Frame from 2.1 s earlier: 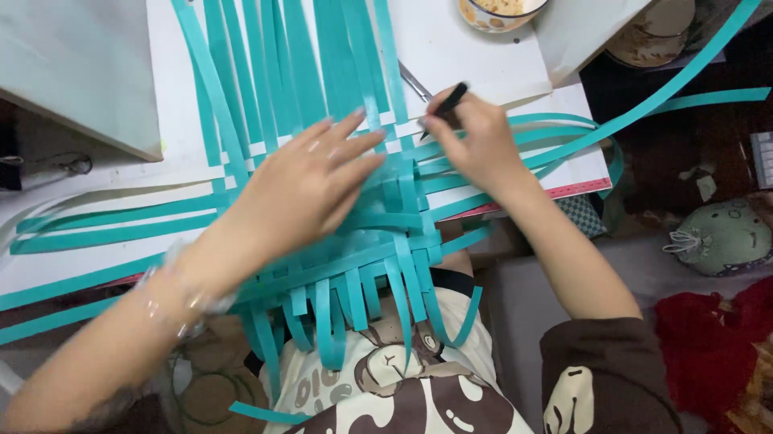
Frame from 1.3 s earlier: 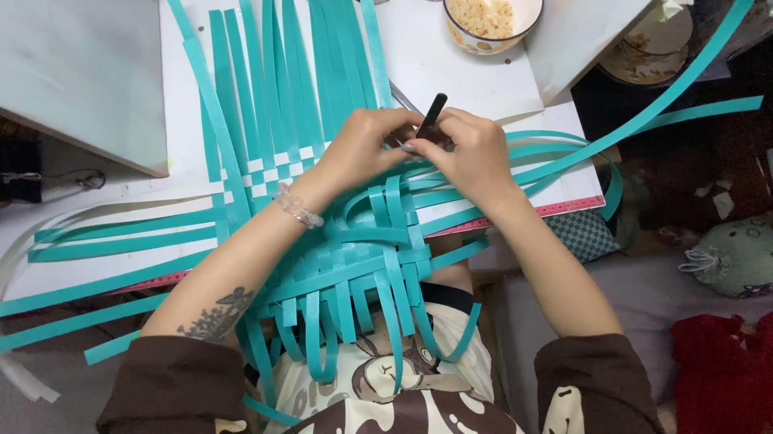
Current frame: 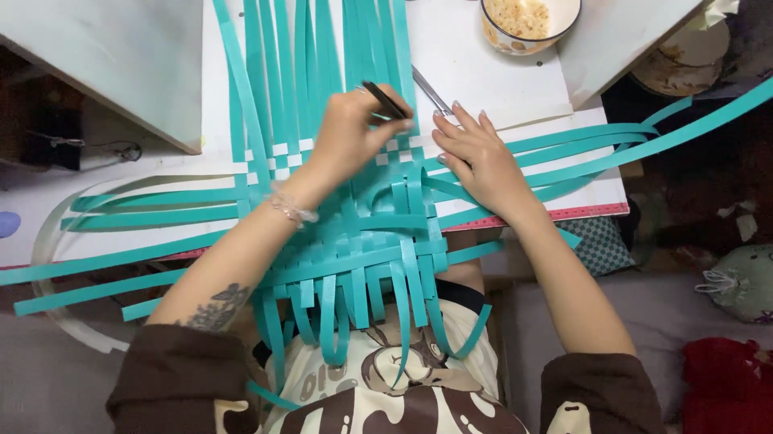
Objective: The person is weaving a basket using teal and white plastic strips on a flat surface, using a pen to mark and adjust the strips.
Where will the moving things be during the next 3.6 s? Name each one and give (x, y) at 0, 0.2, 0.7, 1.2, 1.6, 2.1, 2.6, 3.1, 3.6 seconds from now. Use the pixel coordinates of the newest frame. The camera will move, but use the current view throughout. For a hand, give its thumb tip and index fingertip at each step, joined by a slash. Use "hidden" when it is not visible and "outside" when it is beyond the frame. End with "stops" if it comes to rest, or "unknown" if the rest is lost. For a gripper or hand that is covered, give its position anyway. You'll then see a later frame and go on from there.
black tweezers: (388, 104) (416, 94) (381, 77) (421, 109) (393, 102) (392, 103) (359, 103) (344, 122) (326, 123)
left hand: (414, 119)/(413, 112) (428, 117)/(427, 109) (404, 103)/(397, 99) (380, 134)/(386, 91) (342, 135)/(366, 98) (351, 114)/(371, 92) (321, 88)/(346, 102) (309, 83)/(348, 81) (294, 113)/(315, 88)
right hand: (441, 155)/(428, 131) (441, 155)/(428, 132) (438, 155)/(425, 129) (393, 111)/(388, 100) (378, 113)/(375, 110) (377, 116)/(375, 121) (341, 125)/(336, 121) (334, 138)/(327, 137) (309, 138)/(301, 134)

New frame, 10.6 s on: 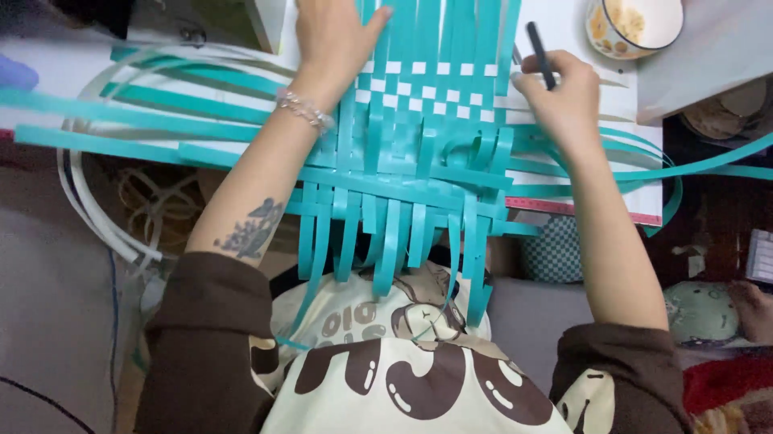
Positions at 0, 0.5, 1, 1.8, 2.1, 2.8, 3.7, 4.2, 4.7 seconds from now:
black tweezers: (542, 58) (531, 29) outside outside outside (588, 49) (439, 220) (453, 101) (428, 138)
teal and white woven strip mat: (413, 145) (415, 145) (445, 111) (431, 89) (420, 103) (423, 109) stops
left hand: (389, 6)/outside (371, 22)/outside outside outside (407, 23)/outside (402, 16)/(415, 13) (425, 75)/(418, 16) (421, 55)/(417, 11) (415, 27)/(420, 5)
right hand: (519, 75)/(521, 68) (485, 51)/(525, 56) outside/(564, 4) outside outside outside/(570, 28) (418, 229)/(409, 214) (430, 98)/(421, 128) (400, 154)/(407, 139)

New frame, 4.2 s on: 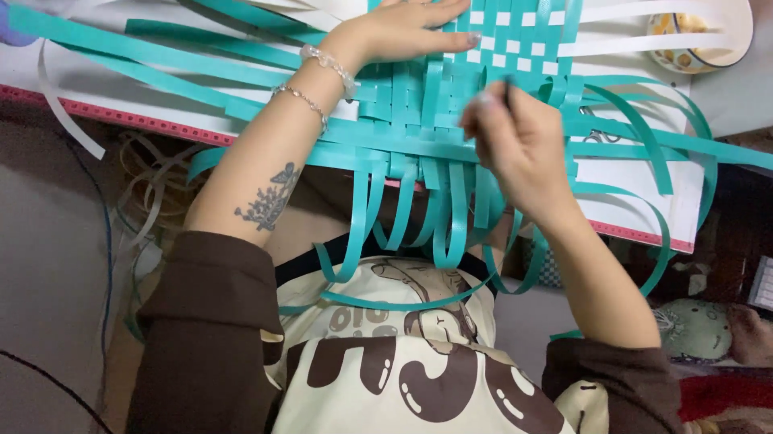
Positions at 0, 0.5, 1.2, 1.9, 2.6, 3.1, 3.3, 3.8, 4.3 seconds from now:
black tweezers: (510, 102) (470, 138) (613, 221) (575, 237) (575, 241) (594, 218) (562, 202) (526, 168) (487, 136)
left hand: (470, 46)/outside (470, 16)/outside (457, 75)/(474, 13) (470, 82)/(473, 17) (465, 90)/(470, 19) (463, 95)/(471, 19) (463, 97)/(470, 22) (459, 99)/(464, 25) (453, 93)/(467, 19)
right hand: (485, 97)/(469, 127) (437, 152)/(446, 137) (632, 170)/(634, 175) (614, 183)/(592, 174) (619, 181)/(584, 201) (634, 152)/(588, 117) (563, 153)/(561, 100) (591, 103)/(512, 109) (461, 123)/(464, 136)

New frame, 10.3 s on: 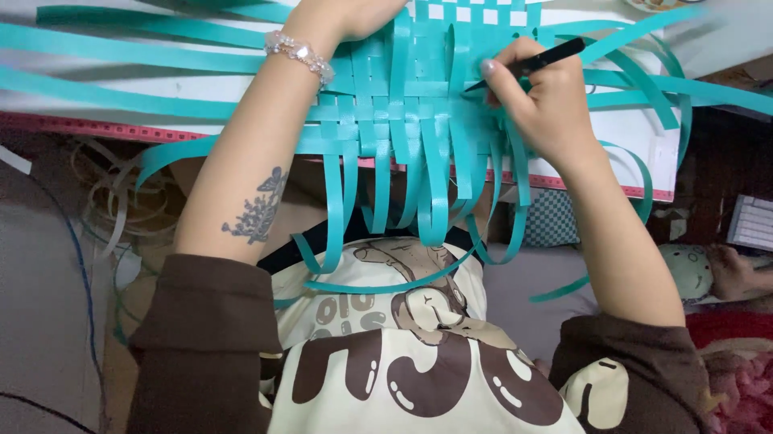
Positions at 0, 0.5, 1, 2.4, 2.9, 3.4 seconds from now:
black tweezers: (527, 65) (514, 73) (536, 70) (598, 95) (577, 91) (599, 113)
right hand: (487, 63)/(488, 81) (476, 73)/(482, 92) (502, 68)/(509, 79) (565, 87)/(552, 93) (555, 80)/(537, 91) (586, 93)/(563, 104)

